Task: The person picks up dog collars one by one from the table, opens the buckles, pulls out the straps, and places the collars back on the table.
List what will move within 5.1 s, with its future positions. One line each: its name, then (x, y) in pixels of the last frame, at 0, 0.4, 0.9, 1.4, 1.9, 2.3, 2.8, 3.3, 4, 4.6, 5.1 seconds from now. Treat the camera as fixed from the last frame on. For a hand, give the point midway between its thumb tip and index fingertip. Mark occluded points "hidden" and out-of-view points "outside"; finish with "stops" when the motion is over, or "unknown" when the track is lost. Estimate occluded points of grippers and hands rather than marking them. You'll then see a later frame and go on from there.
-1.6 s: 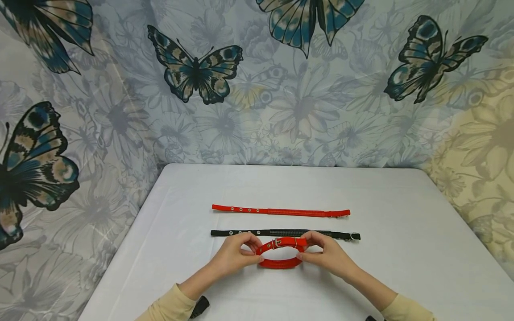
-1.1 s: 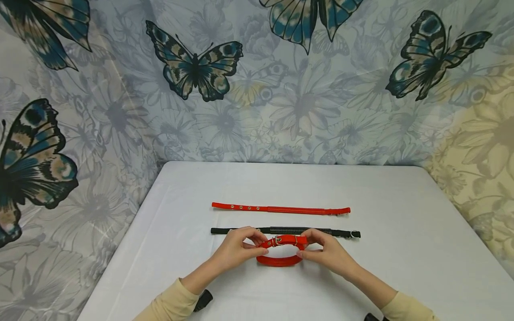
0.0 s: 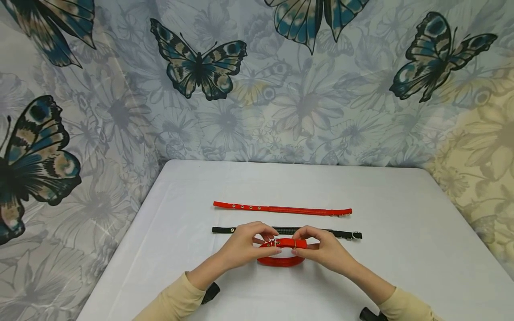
red dog collar: (281, 262) (281, 263) (283, 263) (284, 262) (284, 263) (284, 263) (285, 262) (284, 263) (281, 271) (283, 281) (288, 282)
left hand: (286, 246) (293, 248) (294, 249) (293, 246) (295, 246) (299, 247) (297, 244) (294, 240) (296, 235) (289, 228) (290, 226)
right hand: (300, 247) (299, 249) (298, 248) (299, 248) (298, 248) (298, 248) (298, 248) (299, 247) (298, 243) (297, 243) (291, 236)

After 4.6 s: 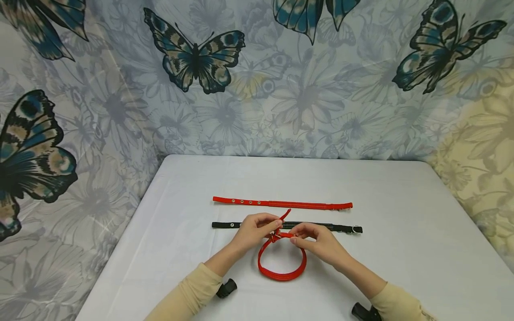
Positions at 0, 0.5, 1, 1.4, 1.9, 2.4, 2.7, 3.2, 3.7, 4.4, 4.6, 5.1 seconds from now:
left hand: (289, 224) (290, 222) (291, 221) (292, 221) (293, 221) (292, 222) (292, 222) (287, 237) (285, 243) stops

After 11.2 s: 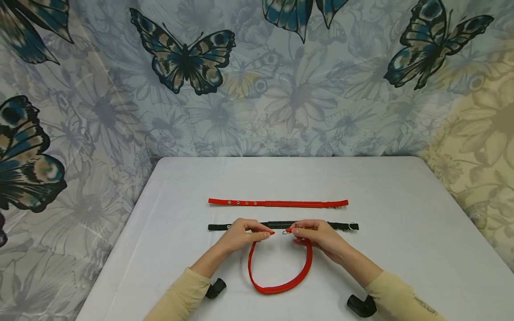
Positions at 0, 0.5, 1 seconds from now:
red dog collar: (279, 289) (281, 286) (284, 260)
left hand: (278, 235) (262, 233) (238, 230)
right hand: (297, 232) (314, 237) (339, 235)

